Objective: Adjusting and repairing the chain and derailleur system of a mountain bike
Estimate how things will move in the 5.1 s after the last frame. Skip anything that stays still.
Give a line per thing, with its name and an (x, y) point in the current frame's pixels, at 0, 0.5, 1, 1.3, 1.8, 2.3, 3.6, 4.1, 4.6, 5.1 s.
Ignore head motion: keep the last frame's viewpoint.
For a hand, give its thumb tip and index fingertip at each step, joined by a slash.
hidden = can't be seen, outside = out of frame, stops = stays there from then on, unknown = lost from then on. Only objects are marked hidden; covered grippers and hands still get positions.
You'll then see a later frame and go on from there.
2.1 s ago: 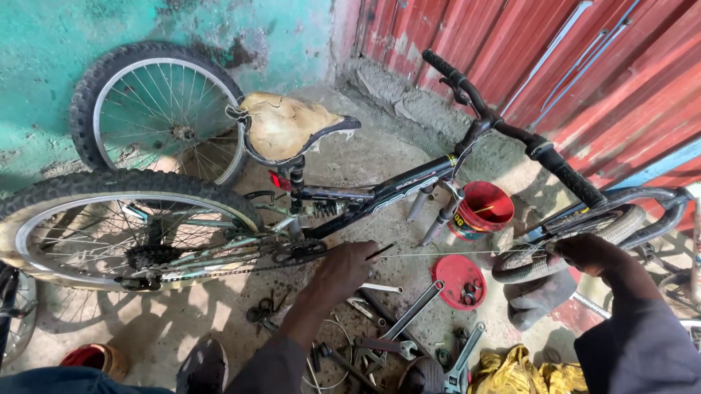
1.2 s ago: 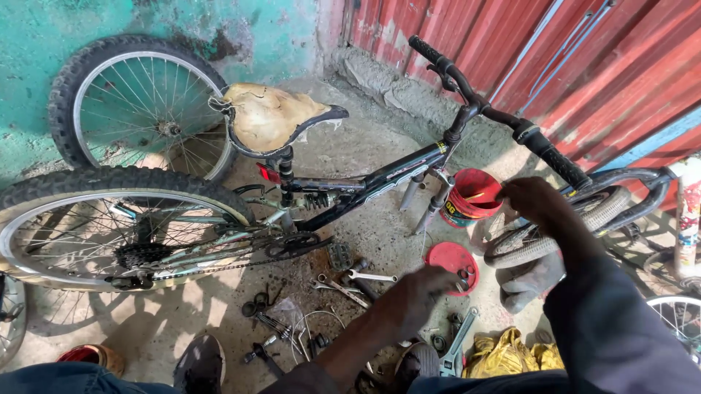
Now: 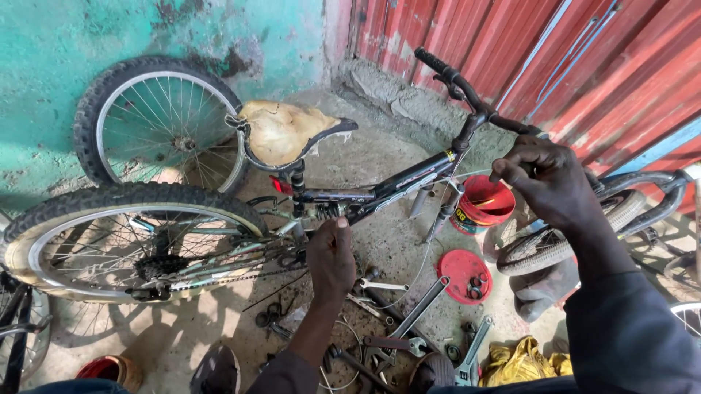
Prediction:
black cable housing: (301, 276) (299, 276) (298, 277) (298, 276) (298, 276) (297, 276) (309, 279) (311, 282) (307, 282) (352, 244)
long thin silver inner cable: (433, 224) (431, 226) (431, 227) (429, 228) (429, 229) (429, 228) (428, 244) (428, 248) (430, 267) (436, 267)
left hand: (341, 223)/(344, 247) (343, 225)/(347, 248) (342, 225)/(347, 250) (343, 229)/(347, 250) (343, 228)/(347, 250) (343, 229)/(348, 250) (374, 242)/(365, 265) (369, 238)/(368, 261) (364, 235)/(362, 258) (358, 241)/(358, 256)
right hand: (496, 167)/(496, 180) (494, 168)/(495, 179) (494, 169)/(495, 180) (495, 169)/(494, 178) (495, 172)/(496, 181) (496, 172)/(497, 181) (456, 213)/(467, 218) (460, 162)/(435, 167) (390, 232)/(393, 230) (406, 217)/(405, 216)

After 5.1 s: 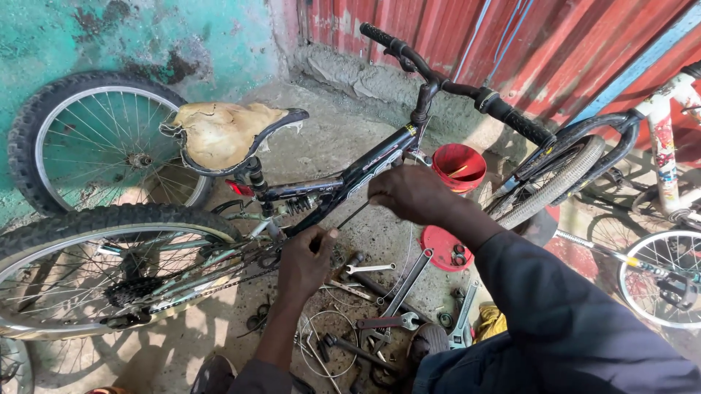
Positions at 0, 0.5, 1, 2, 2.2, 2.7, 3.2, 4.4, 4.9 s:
black cable housing: (323, 236) (323, 218) (294, 210) (279, 198) (281, 195) (287, 192) (283, 188) (293, 172) (299, 183)
long thin silver inner cable: (410, 246) (422, 236) (408, 249) (407, 235) (406, 239) (409, 229) (383, 232) (391, 223) (388, 225)
left hand: (328, 232)/(332, 247) (308, 218)/(313, 224) (285, 216)/(283, 228) (250, 201)/(266, 201) (262, 196)/(275, 197) (264, 196)/(272, 208) (257, 192)/(269, 204) (270, 183)/(280, 192) (286, 191)/(295, 189)
right hand: (372, 201)/(372, 199) (378, 197)/(375, 191) (373, 188)/(362, 176) (358, 189)/(353, 185) (363, 184)/(353, 177) (387, 178)/(382, 174) (385, 178)/(380, 173) (370, 154)/(374, 160) (340, 177)/(334, 159)

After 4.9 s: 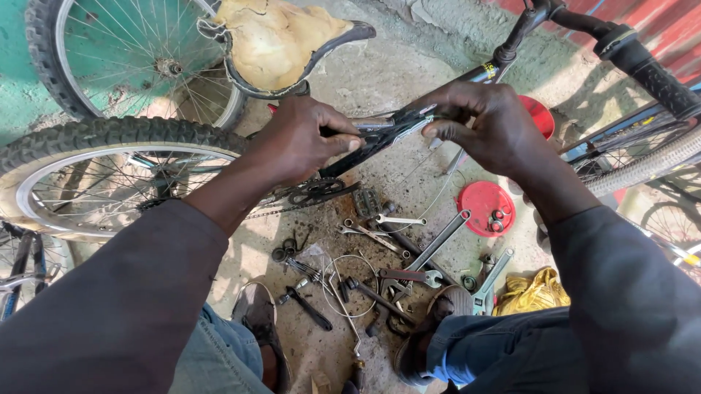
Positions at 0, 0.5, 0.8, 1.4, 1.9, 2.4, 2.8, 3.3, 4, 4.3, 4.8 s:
black cable housing: (367, 132) (365, 135) (350, 198) (354, 324) stops
long thin silver inner cable: (440, 193) (446, 195) (426, 196) (423, 190) stops
coiled silver cable: (349, 286) (349, 286) (349, 286) (354, 283) (353, 292) (346, 281) (341, 281) (355, 289) (365, 289) (364, 298) (372, 305)
left hand: (349, 141)/(358, 139) (339, 147)/(338, 145) (345, 201)/(342, 217) (354, 274)/(355, 273) (358, 264)/(357, 260) (311, 241)/(309, 239) (349, 244)/(351, 243) (358, 259)/(346, 233) (373, 271)/(371, 254) (354, 286)/(359, 267) (352, 282)/(362, 278)
right hand: (422, 132)/(418, 106) (467, 136)/(463, 129) (481, 176)/(476, 185) (367, 253)/(368, 256) (360, 261)/(362, 257) (372, 235)/(372, 231) (350, 246)/(354, 239) (351, 243)/(352, 235) (377, 245)/(371, 242) (365, 293)/(367, 290) (368, 294)/(372, 294)

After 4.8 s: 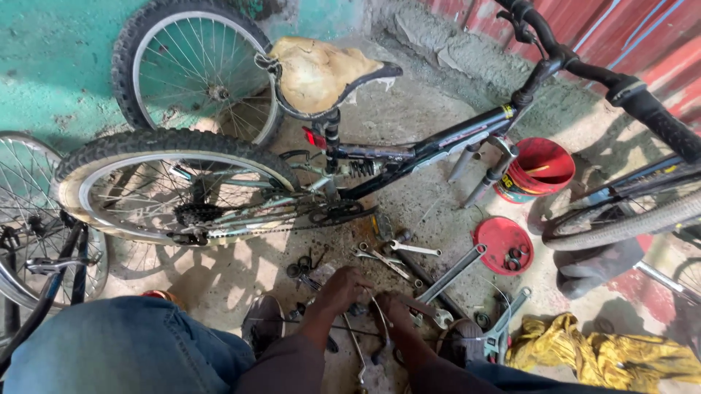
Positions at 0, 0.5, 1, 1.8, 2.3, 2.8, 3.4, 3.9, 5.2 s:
coiled silver cable: (377, 315) (350, 293) (343, 262) (344, 265) (340, 257) (351, 266) (327, 242) (348, 265) (354, 252)
left hand: (359, 291)/(369, 288) (346, 263)/(348, 257) (315, 233)/(323, 229) (314, 234)/(317, 232) (301, 236)/(306, 234) (317, 233)/(324, 233) (283, 239)/(288, 234) (315, 234)/(322, 234) (312, 235)/(319, 232)
right hand: (375, 306)/(378, 307) (385, 252)/(381, 250) (380, 256)/(371, 256) (382, 256)/(379, 251) (394, 245)/(373, 245) (379, 255)/(371, 257) (415, 254)/(402, 244) (375, 251)/(361, 251) (393, 253)/(386, 248)

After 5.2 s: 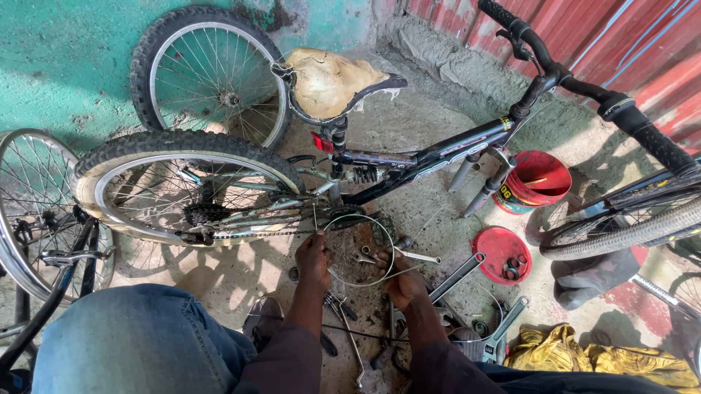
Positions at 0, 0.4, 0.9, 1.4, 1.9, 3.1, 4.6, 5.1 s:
coiled silver cable: (358, 251) (350, 244) (352, 253) (360, 258) (339, 218) (340, 208) (366, 220) (362, 204)
left hand: (318, 234)/(325, 231) (309, 233)/(315, 228) (320, 230)/(327, 228) (324, 233)/(331, 231) (296, 223)/(305, 223) (300, 220)/(306, 212) (320, 215)/(331, 214) (323, 219)/(330, 211)
right hand: (396, 253)/(389, 248) (407, 254)/(404, 247) (392, 256)/(385, 253) (395, 245)/(381, 242) (424, 235)/(418, 235) (426, 232)/(420, 225) (406, 240)/(414, 261) (356, 246)/(351, 241)

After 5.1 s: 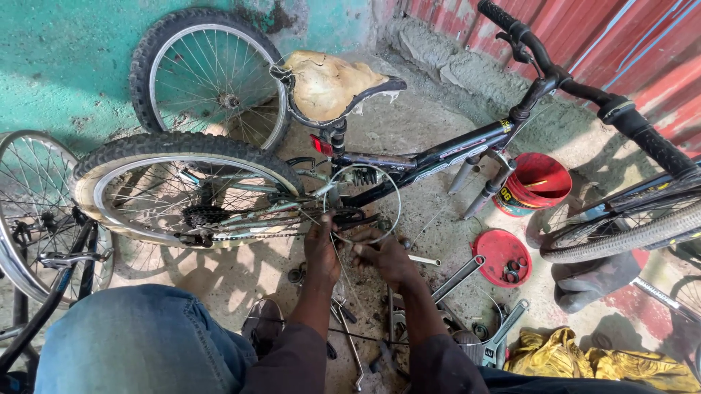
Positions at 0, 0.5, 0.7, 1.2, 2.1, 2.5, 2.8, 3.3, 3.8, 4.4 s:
coiled silver cable: (363, 205) (383, 196) (385, 226) (395, 211) (364, 212) (355, 213) (353, 212) (364, 224) (362, 214) (349, 215)
left hand: (324, 219)/(331, 211) (347, 225)/(345, 224) (344, 223)/(351, 226) (372, 239)/(378, 233) (351, 221)/(346, 224) (326, 216)/(328, 219) (321, 216)/(331, 223) (352, 230)/(362, 223) (346, 226)/(358, 225) (318, 225)/(324, 219)
right hand: (357, 247)/(352, 241) (396, 224)/(389, 220) (399, 225)/(395, 220) (388, 237)/(381, 234) (376, 236)/(368, 232) (365, 249)/(363, 247) (376, 247)/(379, 236) (398, 234)/(405, 237) (387, 240)/(384, 239) (401, 236)/(396, 235)

